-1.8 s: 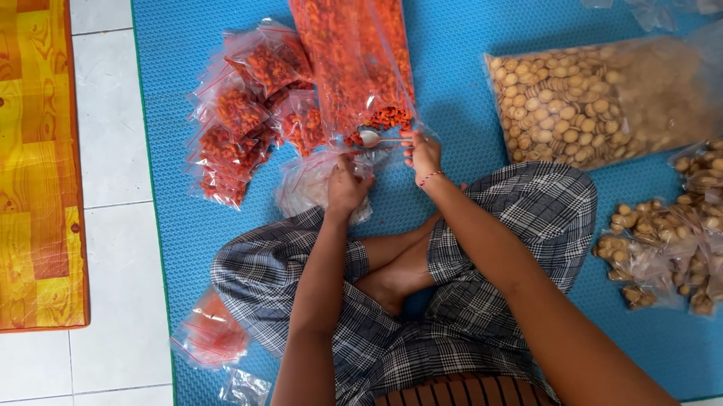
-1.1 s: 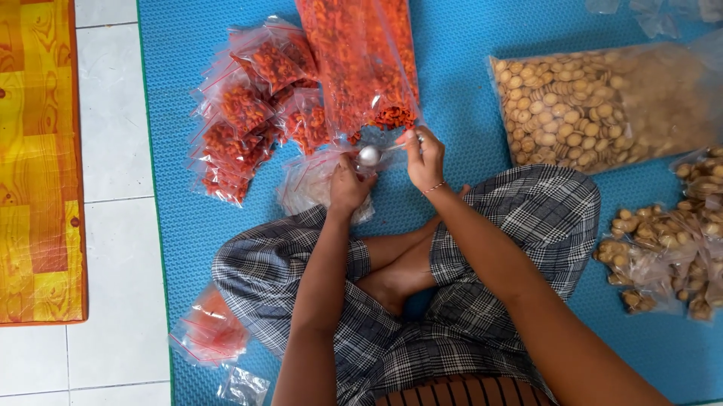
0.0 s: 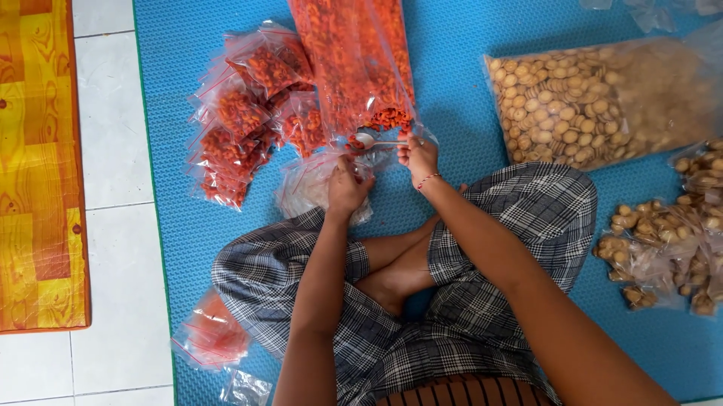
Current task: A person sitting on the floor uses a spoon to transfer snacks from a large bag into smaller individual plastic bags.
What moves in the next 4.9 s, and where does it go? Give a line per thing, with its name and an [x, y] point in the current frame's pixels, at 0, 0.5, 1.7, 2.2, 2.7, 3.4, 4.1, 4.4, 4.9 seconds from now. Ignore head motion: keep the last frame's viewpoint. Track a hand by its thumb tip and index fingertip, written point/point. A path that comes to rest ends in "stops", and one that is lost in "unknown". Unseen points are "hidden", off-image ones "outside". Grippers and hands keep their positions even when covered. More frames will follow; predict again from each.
metal spoon: [382, 142] [384, 150] [386, 118] [410, 147] [400, 160] [396, 152] [395, 148] [395, 145] [381, 162]
right hand: [412, 134]/[400, 137] [415, 127]/[403, 137] [400, 159]/[393, 130] [426, 152]/[425, 151] [417, 160]/[409, 164] [411, 154]/[405, 159] [409, 155]/[401, 153] [414, 154]/[404, 150] [406, 167]/[394, 162]

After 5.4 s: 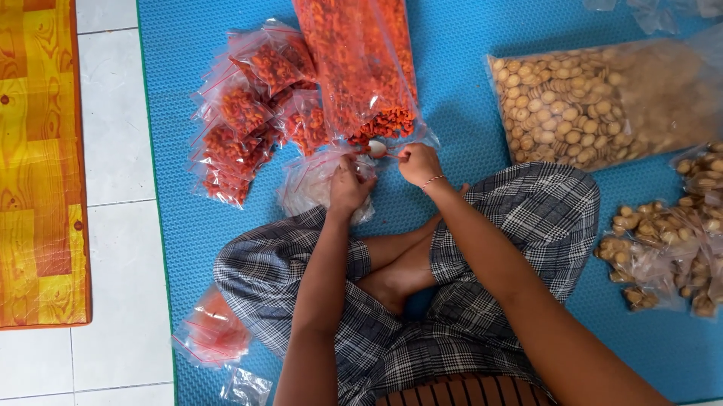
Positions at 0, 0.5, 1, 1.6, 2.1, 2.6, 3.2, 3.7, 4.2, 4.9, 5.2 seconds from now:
metal spoon: [390, 155] [383, 157] [388, 150] [395, 152] [387, 246] [387, 289] [380, 279] [391, 191] [380, 155] [389, 124] [396, 134]
small clear zip bag: [364, 168] [364, 168] [362, 167] [358, 168] [346, 172] [328, 181] [330, 182] [340, 180] [356, 172] [357, 179] [357, 178]
left hand: [377, 182]/[355, 163] [377, 182]/[355, 163] [377, 181]/[353, 161] [375, 182]/[352, 163] [364, 176]/[338, 157] [349, 183]/[324, 168] [346, 180]/[324, 168] [354, 181]/[333, 170] [369, 188]/[350, 168] stops
right hand: [404, 159]/[399, 160] [396, 160]/[390, 159] [405, 158]/[399, 154] [417, 159]/[408, 154] [417, 275]/[400, 245] [414, 321]/[407, 313] [391, 317]/[385, 304] [392, 199]/[392, 194] [386, 171]/[385, 168] [393, 151]/[393, 120] [407, 164]/[405, 137]

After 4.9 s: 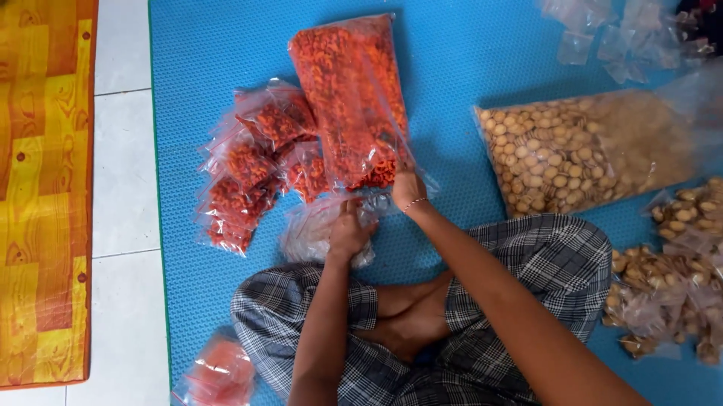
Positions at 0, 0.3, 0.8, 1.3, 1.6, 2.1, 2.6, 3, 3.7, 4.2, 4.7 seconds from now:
metal spoon: [394, 160] [403, 171] [411, 194] [409, 199] [407, 197] [402, 199] [388, 211] [410, 195] [411, 196] [411, 196] [408, 206]
right hand: [398, 186]/[398, 156] [414, 201]/[411, 174] [416, 209]/[415, 199] [418, 209]/[417, 203] [418, 207]/[415, 202] [423, 208]/[413, 201] [411, 223]/[400, 213] [422, 205]/[421, 203] [434, 205]/[424, 201] [434, 204]/[424, 201] [427, 210]/[421, 210]

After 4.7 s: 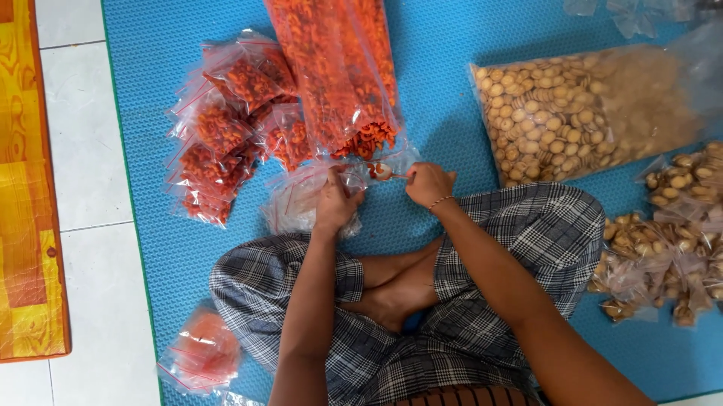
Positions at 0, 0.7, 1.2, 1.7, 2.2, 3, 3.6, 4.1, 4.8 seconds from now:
metal spoon: [394, 175] [375, 179] [389, 169] [383, 164] [388, 165] [396, 165] [396, 152] [399, 149] [369, 182]
right hand: [414, 179]/[408, 179] [399, 185]/[392, 182] [410, 178]/[407, 174] [398, 174]/[397, 171] [407, 174]/[403, 172] [414, 176]/[413, 173] [410, 159]/[412, 152] [425, 152]/[420, 148] [380, 175]/[375, 173]

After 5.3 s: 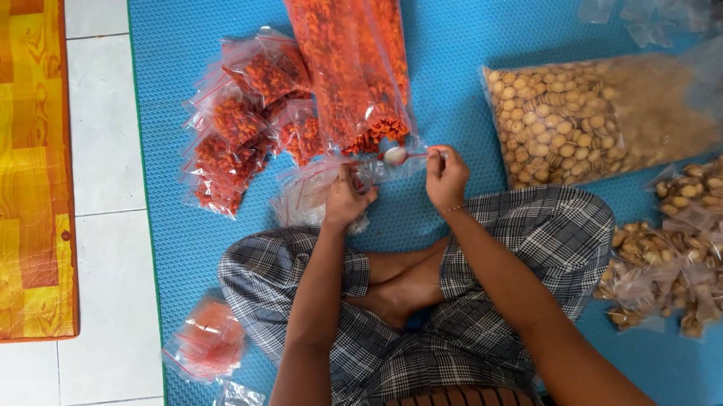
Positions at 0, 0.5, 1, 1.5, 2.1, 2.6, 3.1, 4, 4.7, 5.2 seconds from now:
metal spoon: [413, 155] [404, 153] [403, 152] [406, 159] [409, 154] [402, 155] [394, 155] [403, 154] [399, 149] [398, 147]
right hand: [433, 153]/[429, 153] [429, 153]/[423, 153] [430, 152]/[424, 151] [441, 143]/[427, 149] [433, 150]/[426, 152] [428, 154]/[422, 154] [417, 155]/[410, 153] [426, 146]/[416, 151] stops

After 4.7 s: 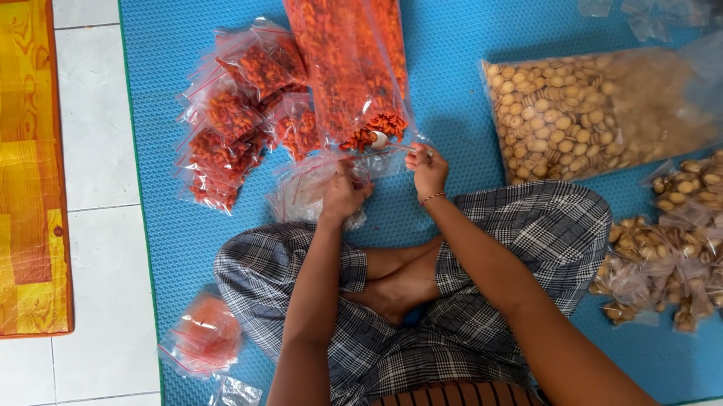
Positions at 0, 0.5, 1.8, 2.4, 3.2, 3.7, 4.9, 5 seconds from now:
metal spoon: [396, 145] [396, 144] [404, 148] [385, 156] [380, 167] [389, 156] [396, 166] [396, 166]
small clear zip bag: [359, 175] [359, 174] [359, 172] [357, 173] [358, 173] [353, 169] [382, 167] [383, 165]
left hand: [372, 189]/[352, 169] [372, 188]/[352, 168] [374, 186]/[353, 167] [371, 187]/[350, 165] [374, 183]/[351, 166] [374, 173]/[352, 156] [386, 193]/[380, 179] [387, 192]/[382, 179]
right hand: [422, 148]/[415, 144] [424, 147]/[417, 144] [430, 145]/[422, 146] [411, 153]/[402, 151] [400, 159]/[392, 162] [402, 173]/[406, 157] [393, 151]/[394, 144] [393, 145]/[395, 137]

